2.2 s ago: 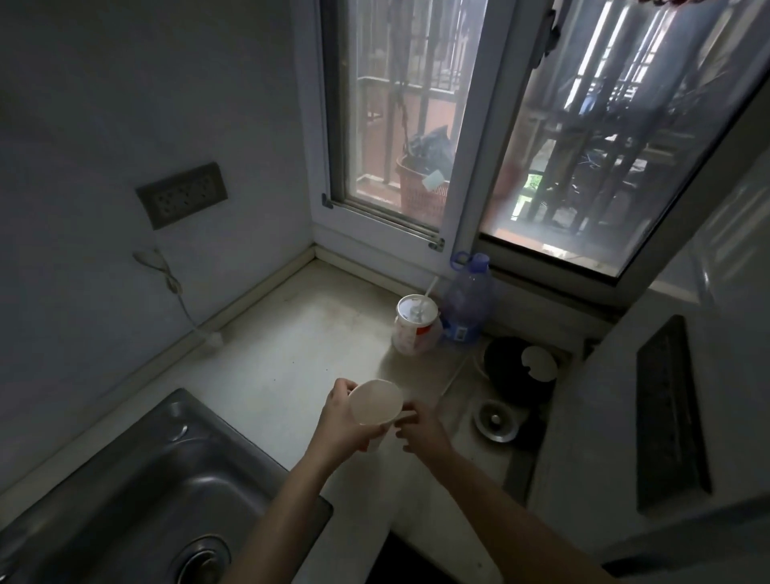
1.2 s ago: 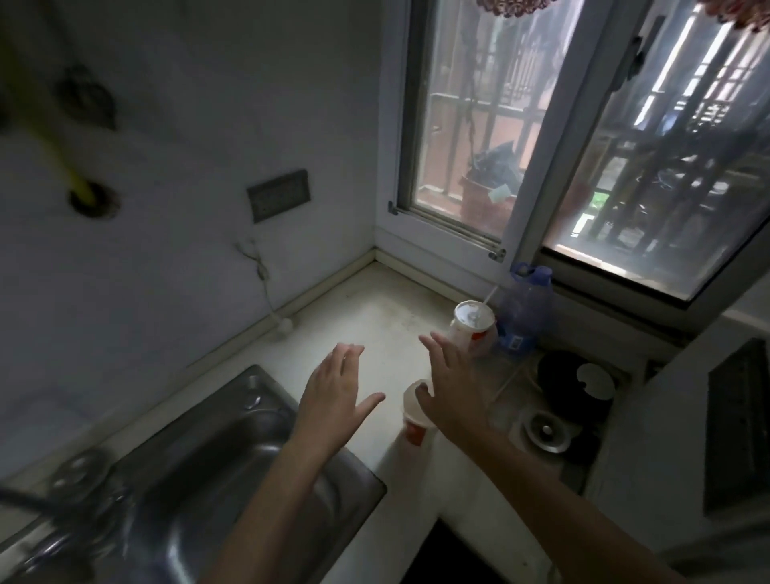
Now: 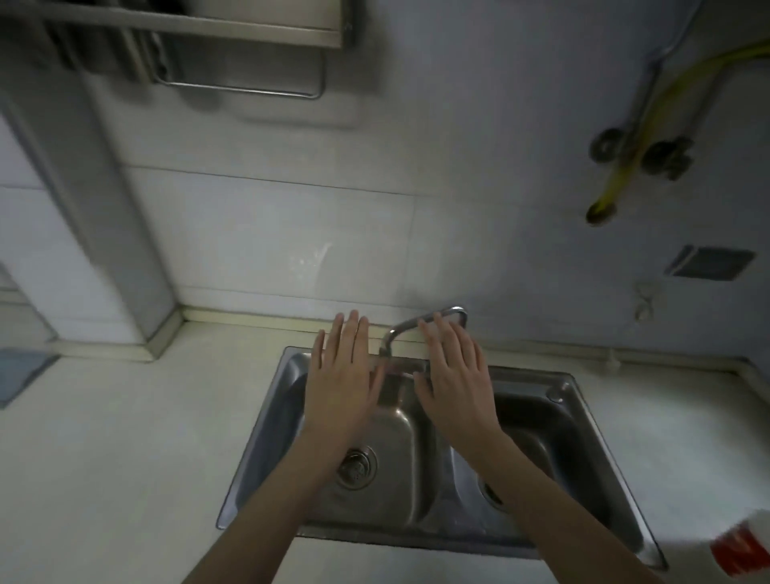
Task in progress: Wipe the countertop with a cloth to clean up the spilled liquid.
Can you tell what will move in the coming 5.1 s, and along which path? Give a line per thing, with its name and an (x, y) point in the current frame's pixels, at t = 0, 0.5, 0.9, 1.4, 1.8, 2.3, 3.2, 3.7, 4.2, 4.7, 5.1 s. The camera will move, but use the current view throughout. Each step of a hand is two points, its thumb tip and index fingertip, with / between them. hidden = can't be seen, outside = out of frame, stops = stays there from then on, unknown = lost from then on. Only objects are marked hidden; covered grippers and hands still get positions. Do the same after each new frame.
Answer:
blue-gray cloth: (17, 373) (17, 373) (17, 373) (17, 373) (17, 373) (17, 373) (17, 373) (15, 383) (21, 394) (30, 391) outside
left hand: (381, 360)/(360, 324) (217, 383)/(186, 354) outside outside outside outside outside outside (5, 390)/(27, 358) (22, 381)/(36, 352) outside
right hand: (420, 370)/(427, 321) (270, 386)/(262, 333) (78, 403)/(66, 345) outside outside outside outside (20, 393)/(51, 379) (30, 395)/(61, 387) (24, 395)/(58, 388) (24, 395)/(56, 385)

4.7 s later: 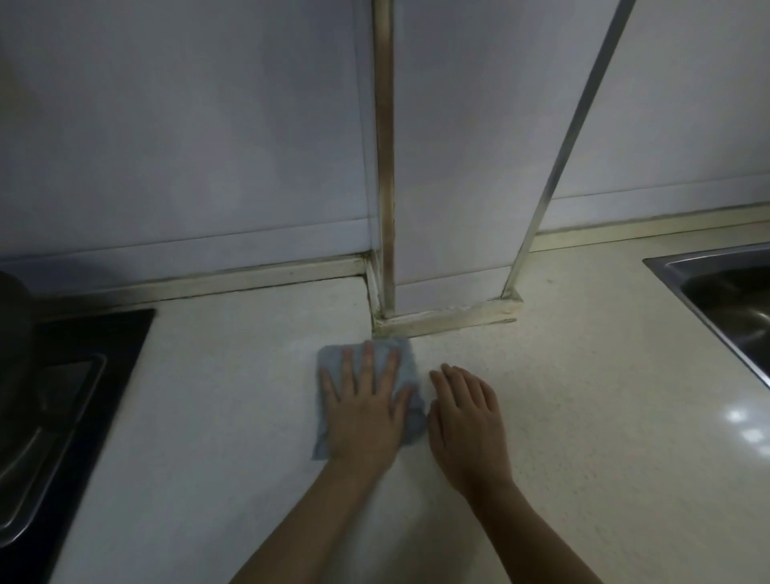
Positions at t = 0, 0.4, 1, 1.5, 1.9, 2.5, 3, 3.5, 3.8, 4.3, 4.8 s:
blue-gray cloth: (368, 399) (308, 438) (297, 477) (249, 453) (254, 389) (225, 363) (204, 388) (193, 378) (247, 333) (183, 349) (281, 361)
left hand: (407, 386)/(387, 342) (341, 435)/(346, 391) (327, 487)/(341, 433) (268, 460)/(284, 415) (283, 383)/(274, 340) (250, 348)/(240, 315) (227, 378)/(226, 339) (215, 366)/(211, 333) (281, 322)/(277, 291) (208, 342)/(193, 304) (304, 360)/(313, 327)
right hand: (432, 404)/(439, 382) (435, 404)/(439, 380) (433, 406)/(440, 378) (344, 388)/(348, 361) (328, 386)/(339, 364) (328, 386)/(339, 363) (327, 385)/(332, 348) stops

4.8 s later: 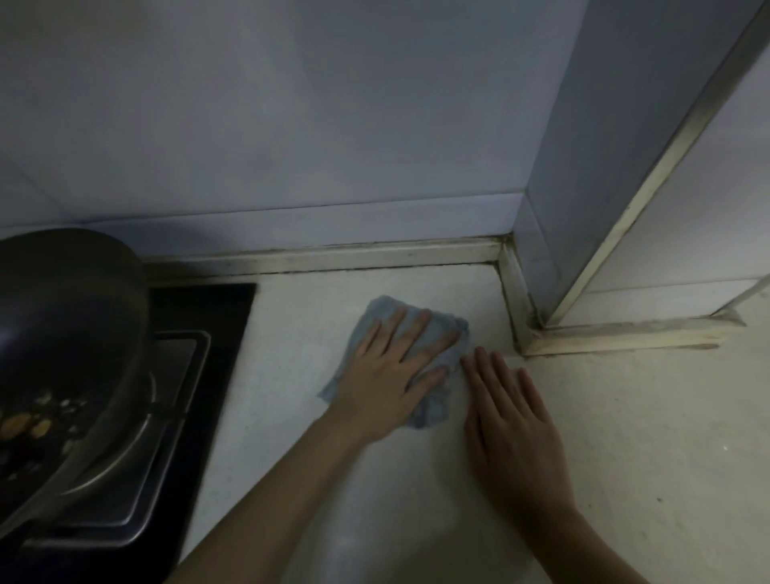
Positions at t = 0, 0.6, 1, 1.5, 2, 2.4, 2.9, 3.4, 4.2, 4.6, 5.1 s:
blue-gray cloth: (397, 362) (440, 324) (418, 398) (419, 420) outside outside outside outside (303, 551) outside outside
left hand: (434, 369)/(441, 327) (480, 331)/(483, 293) (465, 408)/(465, 355) (472, 424)/(463, 365) outside/(505, 515) outside outside outside/(307, 580) (361, 544)/(346, 477) outside outside
right hand: (474, 409)/(473, 364) (471, 407)/(476, 372) (477, 410)/(478, 389) (471, 408)/(484, 362) (513, 517)/(526, 444) outside/(449, 510) outside/(486, 547) outside/(497, 564) outside/(491, 568) outside/(494, 570) outside/(494, 569)

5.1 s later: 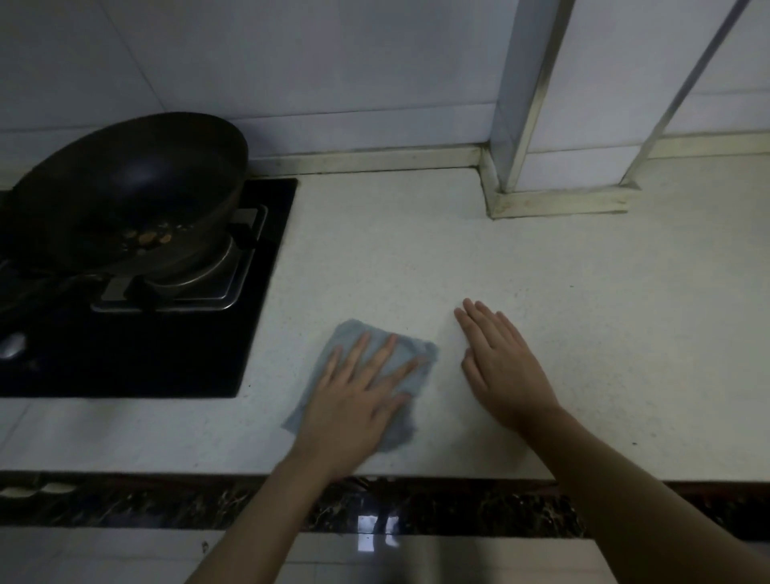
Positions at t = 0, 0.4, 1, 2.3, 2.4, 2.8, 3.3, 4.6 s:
blue-gray cloth: (362, 385) (324, 353) (466, 374) (579, 323) (541, 298) (608, 298) (566, 271) (588, 272)
left hand: (399, 392)/(407, 350) (353, 355)/(357, 315) (504, 382)/(504, 343) (622, 327)/(603, 289) (581, 293)/(557, 256) (659, 303)/(643, 265) (606, 269)/(598, 233) (632, 274)/(606, 243)
right hand: (467, 348)/(463, 309) (482, 326)/(482, 285) (645, 339)/(637, 298) (678, 319)/(669, 279) (679, 317)/(670, 278) (678, 317)/(682, 278) (680, 315)/(682, 276) (680, 321)/(674, 281)

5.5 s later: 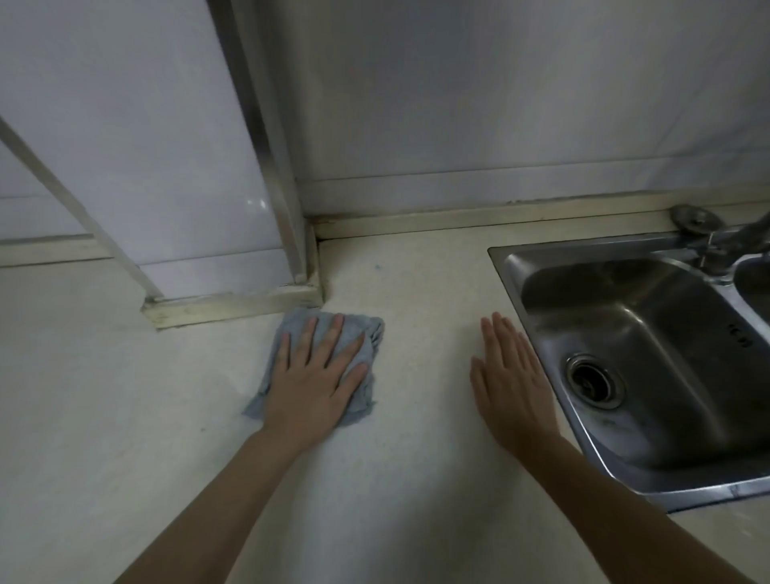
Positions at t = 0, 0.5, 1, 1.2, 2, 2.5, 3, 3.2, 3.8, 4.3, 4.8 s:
blue-gray cloth: (319, 367) (373, 323) (390, 292) (429, 302) (388, 289) (412, 401) (366, 495) outside outside outside (157, 486)
left hand: (359, 367)/(355, 325) (411, 328)/(400, 288) (422, 295)/(416, 261) (462, 314)/(465, 282) (425, 297)/(412, 263) (454, 413)/(454, 374) (419, 504)/(417, 445) outside/(410, 562) outside outside/(211, 520) (201, 494)/(195, 423)
right hand: (479, 357)/(493, 318) (478, 321)/(486, 284) (481, 321)/(484, 286) (476, 320)/(481, 286) (485, 319)/(483, 288) (480, 326)/(487, 293) (465, 479)/(473, 427) (468, 505)/(482, 447) (437, 545)/(450, 484) (213, 522)/(238, 455) (168, 446)/(159, 399)

